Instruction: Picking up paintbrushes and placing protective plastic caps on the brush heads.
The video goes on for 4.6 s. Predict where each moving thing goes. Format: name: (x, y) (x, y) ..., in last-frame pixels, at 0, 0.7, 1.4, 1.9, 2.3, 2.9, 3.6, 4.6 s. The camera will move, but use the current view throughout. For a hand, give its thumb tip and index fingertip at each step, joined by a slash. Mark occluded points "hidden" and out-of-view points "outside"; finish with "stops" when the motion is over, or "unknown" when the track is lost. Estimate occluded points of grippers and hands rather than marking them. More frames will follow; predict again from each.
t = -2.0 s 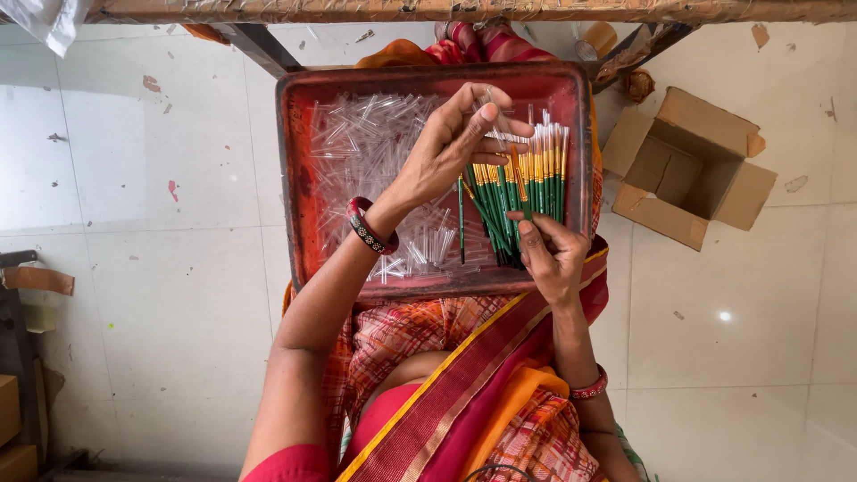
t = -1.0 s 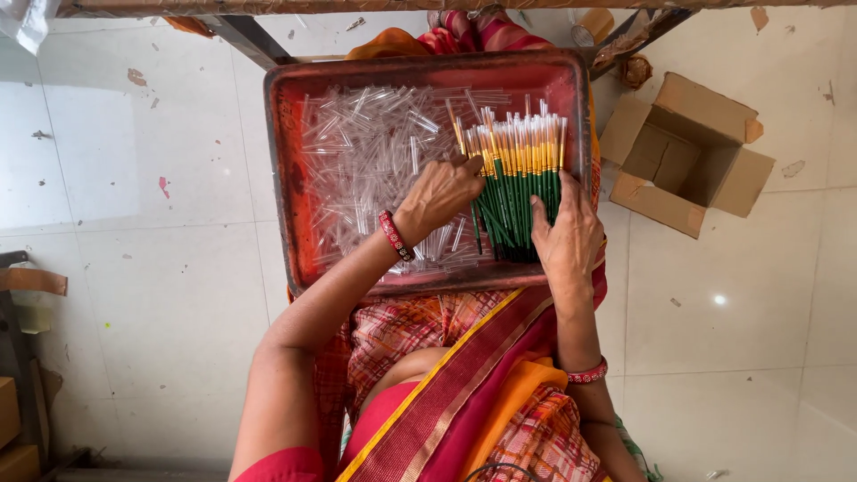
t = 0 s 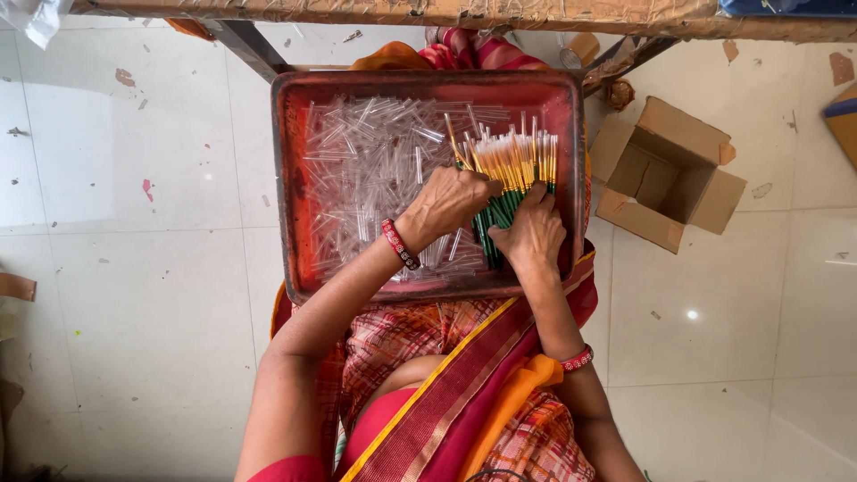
bundle of green paintbrushes with capped orange bristles: (516, 185) (600, 150) outside outside outside outside outside outside
left hand: (478, 190)/(484, 190) (542, 183)/(547, 77) outside outside outside outside (612, 209)/(607, 199) (539, 258)/(556, 245)
right hand: (497, 228)/(536, 192) (541, 198)/(558, 153) outside outside outside outside outside outside

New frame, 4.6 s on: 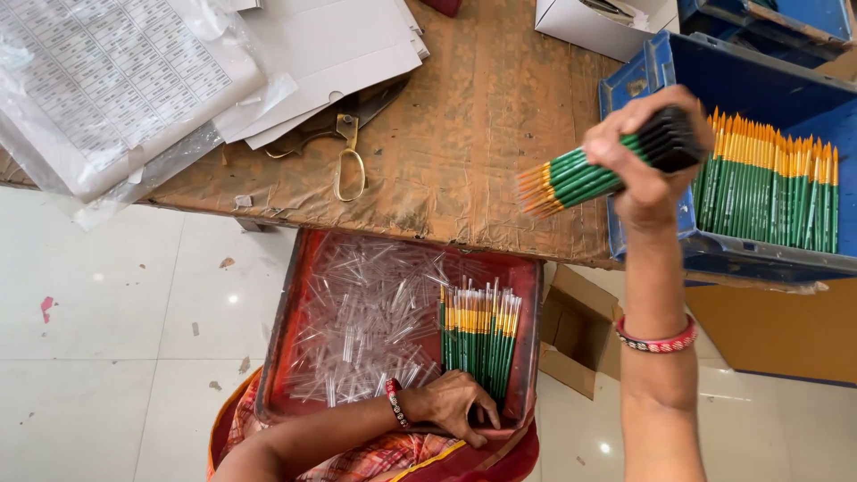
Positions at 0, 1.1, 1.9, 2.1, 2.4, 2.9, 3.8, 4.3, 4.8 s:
bundle of green paintbrushes with capped orange bristles: (609, 163) (592, 171) (603, 189) (537, 283) (545, 266) (593, 165) (581, 164) stops
left hand: (479, 443)/(493, 427) (491, 428)/(507, 410) (530, 267)/(547, 285) (516, 244)/(554, 263) (562, 256)/(571, 259) (616, 203)/(615, 133) (578, 175)/(573, 149) stops
right hand: (616, 138)/(639, 128) (566, 156)/(597, 144) (564, 177)/(594, 169) (500, 295)/(520, 302) (477, 336)/(512, 335) (517, 207)/(534, 186) (539, 195)/(568, 161) (537, 196)/(567, 158) (533, 197)/(562, 159)

